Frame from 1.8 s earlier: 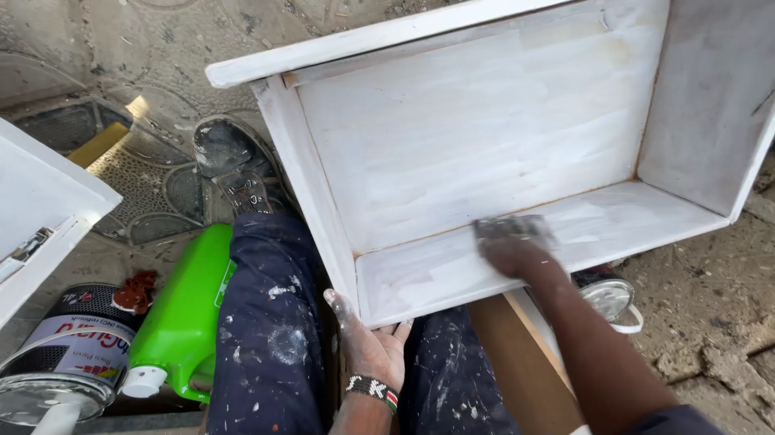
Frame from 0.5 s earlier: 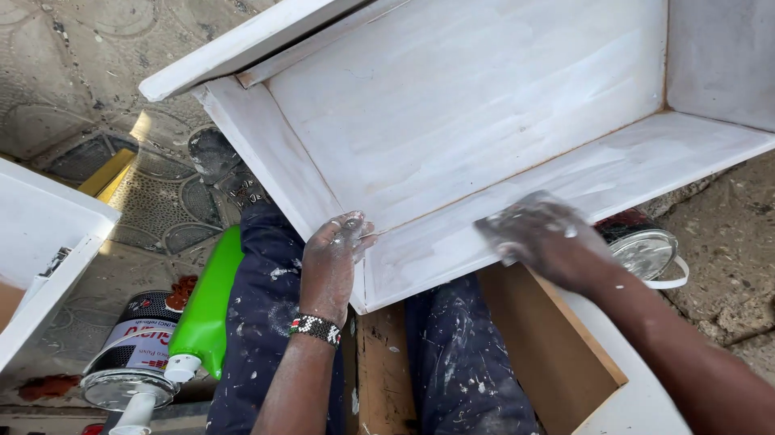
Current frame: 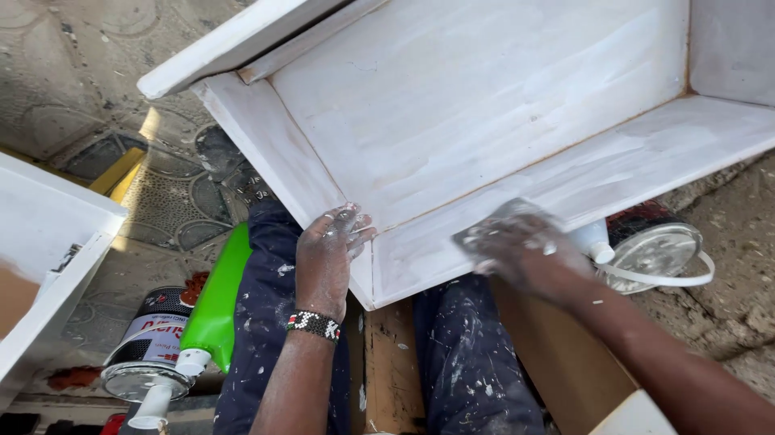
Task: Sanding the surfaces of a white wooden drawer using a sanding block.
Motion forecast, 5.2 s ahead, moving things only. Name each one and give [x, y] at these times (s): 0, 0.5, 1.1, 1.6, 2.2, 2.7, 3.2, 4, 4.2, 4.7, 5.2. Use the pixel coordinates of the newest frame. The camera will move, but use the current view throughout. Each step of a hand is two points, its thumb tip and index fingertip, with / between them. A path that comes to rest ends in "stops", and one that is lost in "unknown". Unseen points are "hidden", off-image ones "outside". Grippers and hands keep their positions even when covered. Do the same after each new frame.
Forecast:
white wooden drawer: [484, 109] [471, 103] [476, 98] [478, 103] [498, 102] [496, 118] [467, 95] [395, 85] [392, 90] [378, 88] [384, 77]
dark grey folded sandpaper: [499, 232] [476, 230] [558, 216] outside [623, 191] [455, 269] [483, 220] [364, 235] [359, 249] [416, 233] [507, 222]
left hand: [352, 209]/[354, 206] [357, 212]/[352, 215] [457, 269]/[441, 247] [485, 254]/[474, 244] [458, 197]/[451, 208] [410, 216]/[415, 209] [436, 260]/[452, 234] [280, 267]/[331, 233] [290, 278]/[329, 247] [368, 261]/[379, 227] [418, 235]/[405, 237]
right hand: [476, 267]/[472, 248] [481, 238]/[456, 230] [643, 173]/[574, 176] [759, 210]/[755, 192] [563, 213]/[584, 182] [458, 293]/[464, 257] [492, 257]/[484, 235] [401, 247]/[400, 245] [362, 276]/[370, 255] [426, 266]/[419, 241] [502, 268]/[518, 229]

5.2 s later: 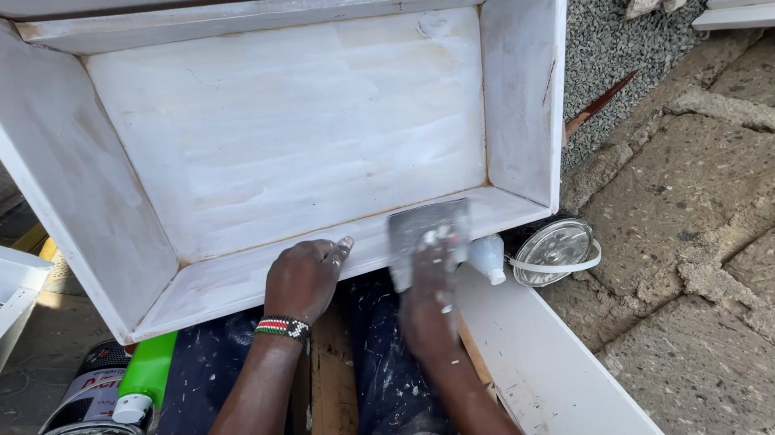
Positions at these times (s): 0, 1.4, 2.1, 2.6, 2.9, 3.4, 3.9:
white wooden drawer: [303, 127] [256, 115] [259, 116] [261, 119] [290, 126] [300, 133] [306, 131]
dark grey folded sandpaper: [427, 239] [410, 211] [466, 203] [465, 199] [395, 220] [394, 226] [469, 218]
left hand: [346, 256]/[339, 261] [306, 228]/[299, 216] [305, 226]/[291, 207] [299, 226]/[292, 214] [296, 242]/[287, 244] [250, 259]/[235, 259] [255, 255]/[228, 255]
right hand: [428, 280]/[437, 244] [394, 236]/[402, 229] [431, 220]/[439, 213] [437, 218]/[441, 206] [360, 247]/[366, 248] [372, 244]/[375, 233] [427, 227]/[435, 218]

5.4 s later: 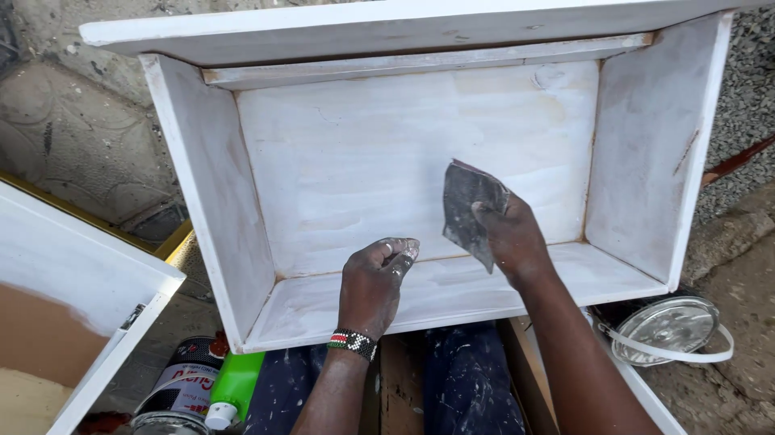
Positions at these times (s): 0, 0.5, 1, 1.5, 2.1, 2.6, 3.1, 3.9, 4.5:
white wooden drawer: [424, 167] [424, 167] [424, 167] [420, 158] [425, 184] [315, 155] [371, 137] [353, 116] [344, 140]
dark grey folded sandpaper: [472, 210] [409, 228] [439, 232] [506, 270] [502, 289] [366, 256] [322, 236] [430, 292] [432, 293]
left hand: [411, 251]/[413, 246] [388, 220]/[368, 203] [411, 251]/[394, 219] [462, 285]/[485, 313] [426, 300]/[427, 292] [300, 230]/[287, 212] [290, 153]/[286, 145] [314, 263]/[301, 216] [266, 306]/[240, 300]
right hand: [473, 208]/[465, 201] [416, 220]/[413, 217] [494, 244]/[500, 202] [509, 298]/[512, 263] [529, 324]/[519, 303] [367, 322]/[381, 275] [290, 285]/[321, 250] [431, 306]/[424, 292] [422, 297]/[432, 288]

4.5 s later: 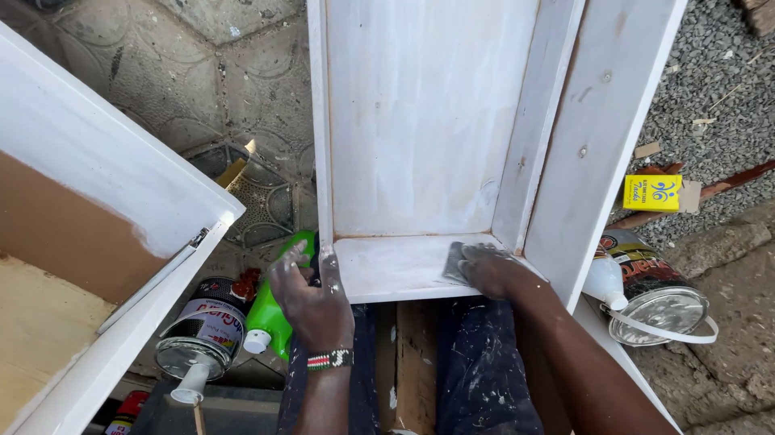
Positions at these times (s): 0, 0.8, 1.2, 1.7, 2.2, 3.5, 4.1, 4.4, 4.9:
white wooden drawer: [442, 103] [408, 110] [414, 103] [414, 98] [419, 90] [434, 131] [430, 116] [429, 123] [441, 120]
dark grey folded sandpaper: [467, 262] [419, 214] [356, 249] [346, 249] [360, 244] [375, 262] [419, 256] [450, 263] [382, 257]
left hand: [330, 253]/[306, 245] [293, 234]/[307, 240] [295, 240]/[313, 247] [292, 250]/[310, 253] [310, 248]/[317, 252] [319, 250]/[324, 252] [313, 258]/[318, 258] [306, 261]/[313, 260] [304, 258]/[318, 253]
right hand: [461, 265]/[465, 259] [433, 232]/[425, 217] [371, 272]/[363, 256] [337, 271]/[331, 256] [334, 271]/[336, 270] [339, 279]/[335, 264] [403, 274]/[402, 267] [412, 271]/[415, 267] [373, 280]/[378, 280]

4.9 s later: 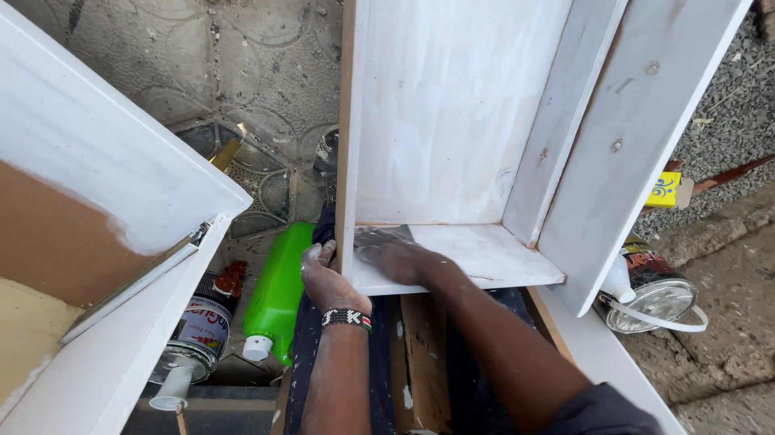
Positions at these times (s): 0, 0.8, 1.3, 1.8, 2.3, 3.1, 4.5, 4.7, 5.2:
white wooden drawer: [466, 97] [449, 96] [451, 97] [461, 95] [450, 95] [457, 101] [471, 73] [469, 72] [464, 65]
dark grey folded sandpaper: [385, 239] [477, 248] [473, 235] [379, 230] [414, 232] [457, 244] [495, 233] [478, 232] [489, 224]
left hand: [310, 239]/[321, 234] [309, 233]/[314, 230] [303, 235]/[323, 223] [315, 228]/[323, 220] [312, 234]/[324, 225] [400, 222]/[397, 217] [406, 213]/[402, 232] [402, 215]/[393, 215] [402, 225]/[397, 213]
right hand: [377, 263]/[380, 263] [445, 263]/[428, 248] [445, 244]/[436, 230] [362, 256]/[344, 240] [397, 234]/[388, 233] [448, 248]/[440, 241] [483, 249]/[470, 237] [471, 246]/[470, 250] [473, 232]/[483, 246]

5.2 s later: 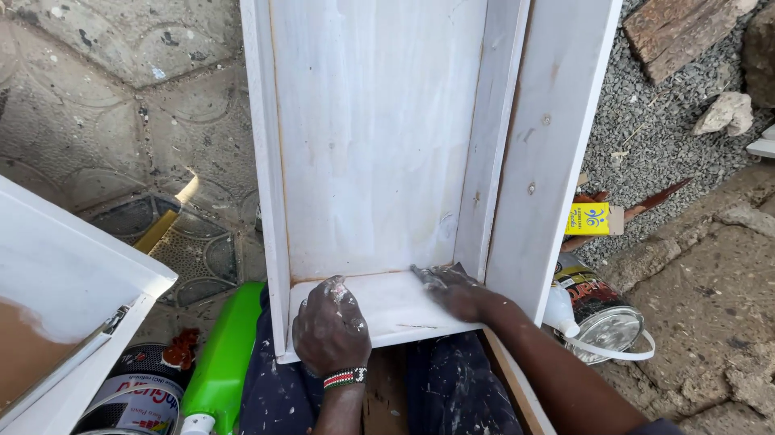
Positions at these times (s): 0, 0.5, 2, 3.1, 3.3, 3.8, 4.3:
white wooden drawer: [390, 135] [399, 129] [393, 152] [396, 163] [386, 160] [391, 169] [391, 167]
dark grey folded sandpaper: [442, 277] [372, 282] [431, 296] [361, 322] [473, 305] [346, 297] [335, 324]
left hand: [342, 291]/[338, 278] [334, 289]/[330, 274] [327, 276]/[328, 273] [337, 244]/[338, 276] [341, 244]/[326, 264] [271, 241]/[321, 221] [298, 231]/[325, 228]
right hand: [424, 287]/[439, 299] [380, 301]/[371, 279] [406, 297]/[404, 285] [340, 356]/[327, 325] [427, 349]/[441, 302] [305, 323]/[301, 321] [297, 325]/[291, 315]

